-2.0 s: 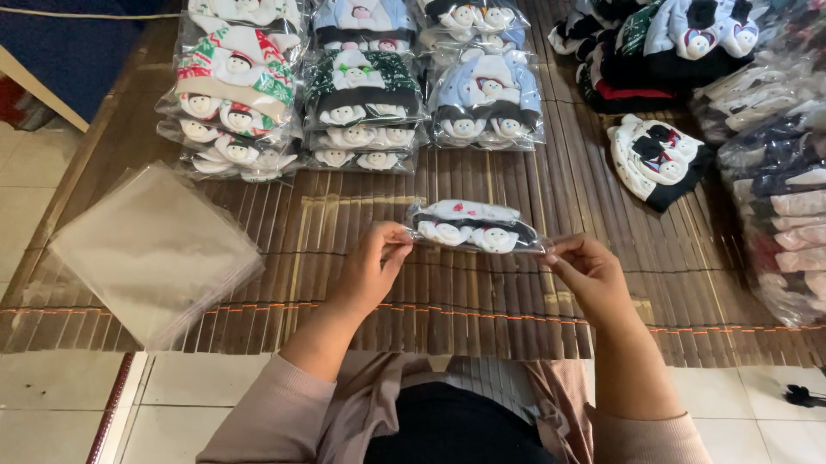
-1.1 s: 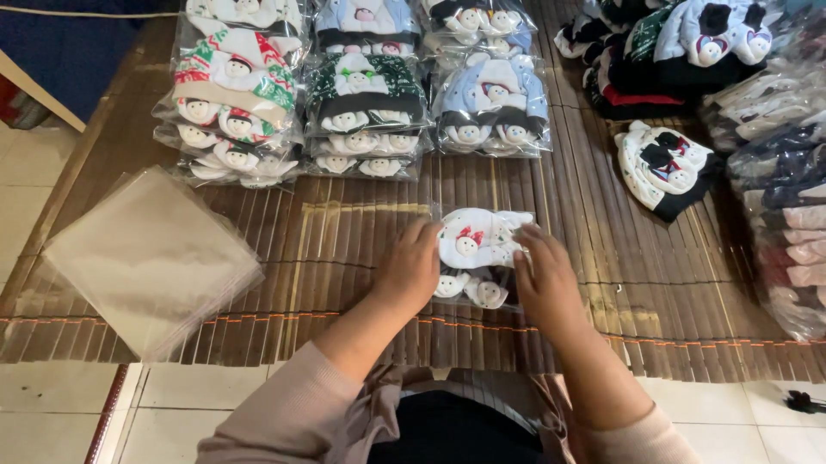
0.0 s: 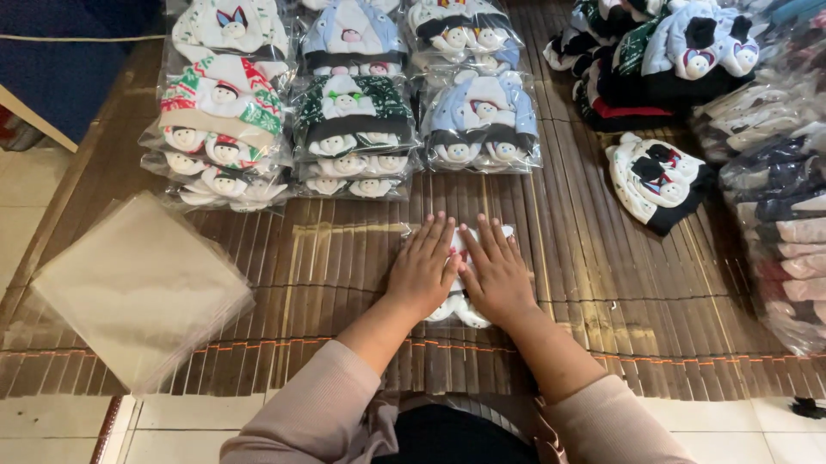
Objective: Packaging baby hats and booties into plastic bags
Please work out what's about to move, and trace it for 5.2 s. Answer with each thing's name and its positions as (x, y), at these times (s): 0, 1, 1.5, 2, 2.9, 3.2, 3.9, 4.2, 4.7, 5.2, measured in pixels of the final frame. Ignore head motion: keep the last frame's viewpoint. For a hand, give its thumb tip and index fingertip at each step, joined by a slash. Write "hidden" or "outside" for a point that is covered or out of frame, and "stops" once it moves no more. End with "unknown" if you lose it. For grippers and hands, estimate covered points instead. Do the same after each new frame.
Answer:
bagged white hat and booties set with red bow: (458, 273) (459, 267) (458, 269) (459, 271) (455, 287) (444, 299) (464, 295) (460, 221) (489, 101) (486, 101)
left hand: (456, 256)/(452, 219) (467, 261)/(453, 223) (466, 262)/(453, 223) (466, 263)/(453, 225) (403, 300)/(386, 286) (404, 302)/(400, 292) (418, 312)/(407, 278) (401, 266)/(366, 226) (399, 277)/(372, 234) (403, 289)/(385, 247)
right hand: (458, 267)/(463, 229) (462, 269)/(460, 231) (463, 268)/(459, 230) (463, 269)/(460, 231) (441, 339)/(443, 279) (446, 362)/(442, 313) (520, 323)/(506, 303) (514, 243)/(516, 217) (534, 130)/(533, 107) (564, 119)/(582, 112)

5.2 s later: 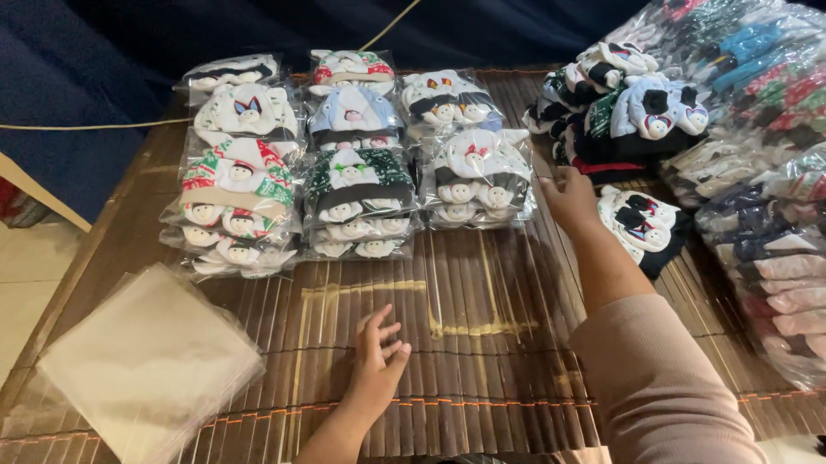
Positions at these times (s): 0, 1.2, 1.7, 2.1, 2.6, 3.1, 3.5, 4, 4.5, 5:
white baby hat with ears and black brim: (643, 229) (469, 327) (456, 335) (449, 340) (449, 340) (444, 344) (447, 336) (460, 327) (468, 324) (450, 294)
white baby bootie with black opening: (654, 218) (483, 331) (478, 344) (499, 346) (513, 341) (518, 374) stops
white baby bootie with black opening: (639, 228) (446, 333) (437, 347) (381, 327) (382, 335) (373, 347) stops
left hand: (407, 350)/(389, 308) (428, 354)/(403, 309) (448, 385)/(449, 340) (377, 326)/(374, 314) (379, 361)/(393, 323) (385, 388)/(401, 343) (428, 359)/(427, 354) (428, 339)/(434, 339) (418, 309)/(417, 298) (400, 305)/(421, 288)
right hand: (544, 181)/(560, 174) (434, 363)/(452, 326) (490, 371)/(470, 332) (510, 344)/(502, 333) (519, 355)/(515, 320) (473, 388)/(468, 356) (462, 366)/(468, 355) (505, 333)/(497, 315) (528, 303)/(508, 291) (505, 310)/(479, 295)

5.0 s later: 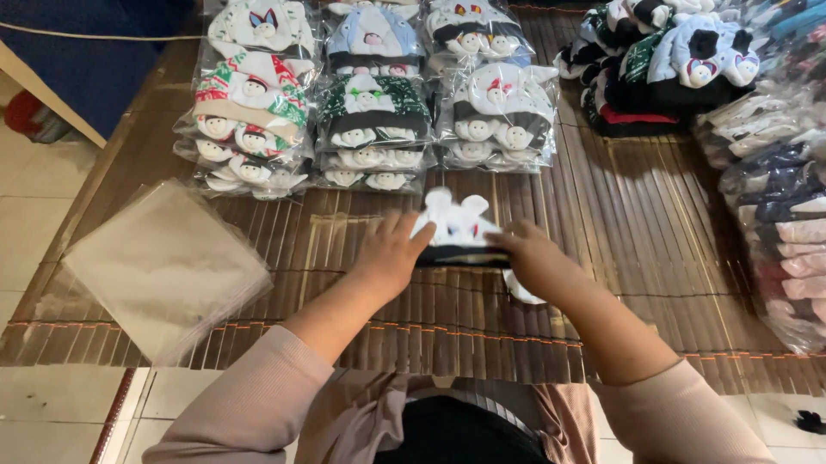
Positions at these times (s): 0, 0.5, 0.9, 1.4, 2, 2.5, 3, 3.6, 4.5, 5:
white baby hat with ears and black brim: (461, 235) (459, 265) (459, 267) (464, 260) (462, 256) (460, 258) (462, 258) (454, 268) (463, 252) (458, 253)
white baby bootie with black opening: (524, 286) (524, 286) (528, 270) (528, 275) hidden hidden (438, 320) stops
white baby bootie with black opening: (380, 271) (380, 271) (380, 271) (380, 271) (380, 271) (380, 271) (381, 265) (432, 238) (452, 281) (441, 295)
left hand: (411, 241)/(432, 225) (425, 299)/(441, 275) (454, 275)/(462, 273) (463, 253)/(459, 250) (463, 259)/(472, 256) (455, 287)/(463, 277) (462, 300)/(463, 276) (444, 301)/(442, 286) (444, 267)/(446, 255) (438, 270)/(446, 266)
right hand: (515, 256)/(490, 239) (515, 315)/(498, 268) (538, 291)/(520, 267) (527, 286)/(529, 254) (479, 301)/(474, 283) (478, 309)/(475, 295) (369, 311)/(362, 268) (448, 240)/(444, 210) (444, 308)/(433, 287) (435, 315)/(439, 302)

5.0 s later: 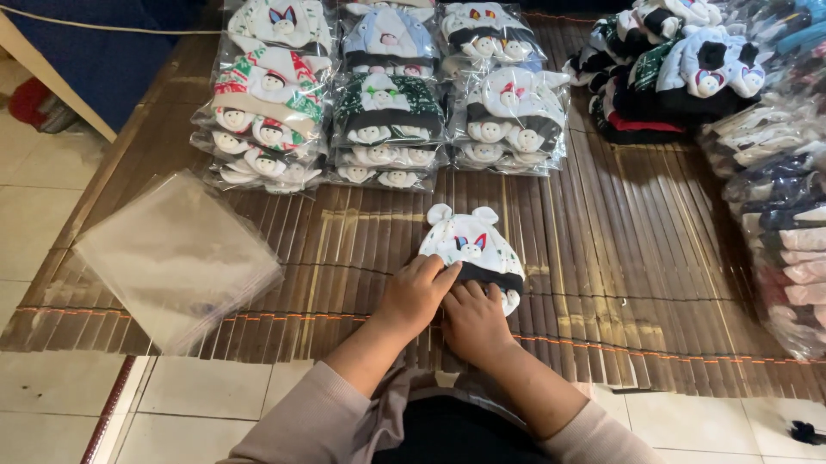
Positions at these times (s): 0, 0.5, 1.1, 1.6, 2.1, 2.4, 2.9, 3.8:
white baby bootie with black opening: (507, 299) (507, 299) (507, 299) (507, 299) (507, 299) (507, 299) (507, 299) (499, 314)
white baby bootie with black opening: (452, 294) (441, 307) stops
clear plastic bag: hidden hidden (172, 260) (173, 258) (183, 256) (203, 251) (274, 257) (339, 272)
left hand: (450, 268)/(459, 265) (426, 292)/(442, 282) (247, 293)/(236, 278) (237, 291)/(232, 286) (269, 278)/(242, 295) (256, 279)/(242, 286) (348, 290)/(346, 298) (412, 335)/(402, 316)
right hand: (444, 315)/(449, 301) (488, 303)/(476, 285) (500, 301)/(487, 272) (499, 301)/(488, 272) (499, 301)/(488, 272) (499, 303)/(488, 272) (499, 301)/(490, 271) (496, 282)/(511, 276)

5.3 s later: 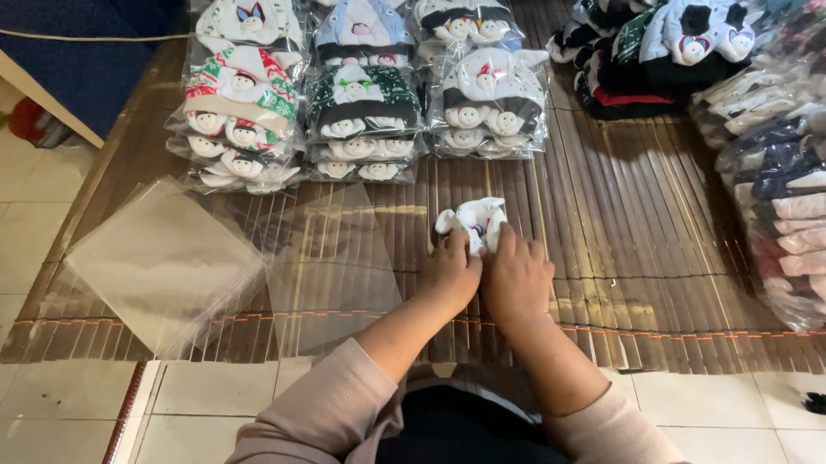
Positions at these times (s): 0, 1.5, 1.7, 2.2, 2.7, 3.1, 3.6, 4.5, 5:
white baby hat with ears and black brim: (478, 232) (544, 261) (555, 254) (484, 310) (498, 335) (509, 328) (497, 304) (461, 267) (457, 264)
clear plastic bag: (333, 268) (378, 255) (401, 256) (399, 250) (403, 252) (400, 255) (418, 255) (437, 255) (433, 263)
left hand: (477, 254)/(467, 240) (402, 290)/(411, 281) (443, 288)/(443, 282) (448, 289)/(435, 281) (430, 308)/(439, 289) (448, 298)/(445, 292) (460, 299)/(460, 289) (483, 303)/(478, 296) (505, 319)/(507, 301)
right hand: (485, 262)/(509, 230) (561, 271)/(570, 257) (571, 272)/(579, 260) (513, 334)/(506, 306) (535, 351)/(515, 329) (540, 344)/(525, 317) (513, 325)/(524, 293) (479, 320)/(502, 291) (503, 307)/(492, 284)

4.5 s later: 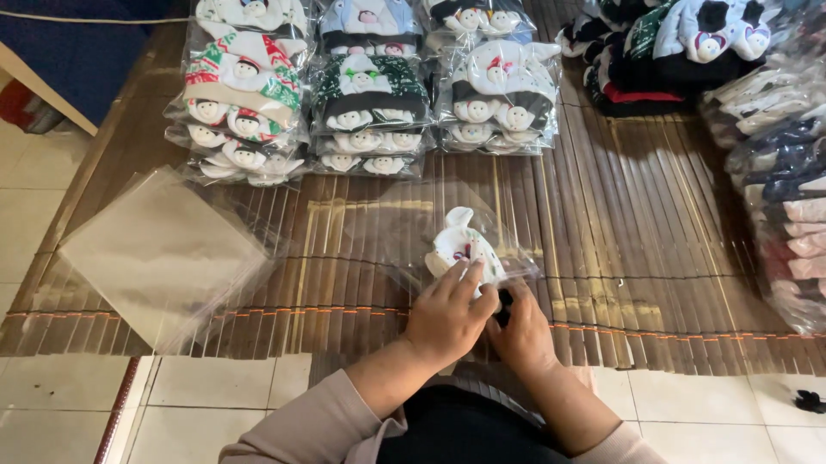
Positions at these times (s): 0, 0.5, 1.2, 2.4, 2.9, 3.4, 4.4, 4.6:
white baby hat with ears and black brim: (467, 258) (462, 254) (451, 240) (436, 233) (436, 230) (435, 227) (426, 218) (426, 218)
left hand: (491, 294)/(486, 286) (513, 310)/(515, 292) (526, 321)/(525, 312) (494, 321)/(491, 311) (478, 319)/(477, 302) (483, 325)/(496, 296) (439, 324)/(455, 290) (426, 321)/(433, 286)
right hand: (483, 311)/(508, 283) (507, 299)/(497, 276) (476, 290)/(487, 251) (457, 292)/(461, 256) (461, 299)/(455, 263) (440, 265)/(419, 255) (498, 350)/(496, 346) (533, 282)/(532, 280)

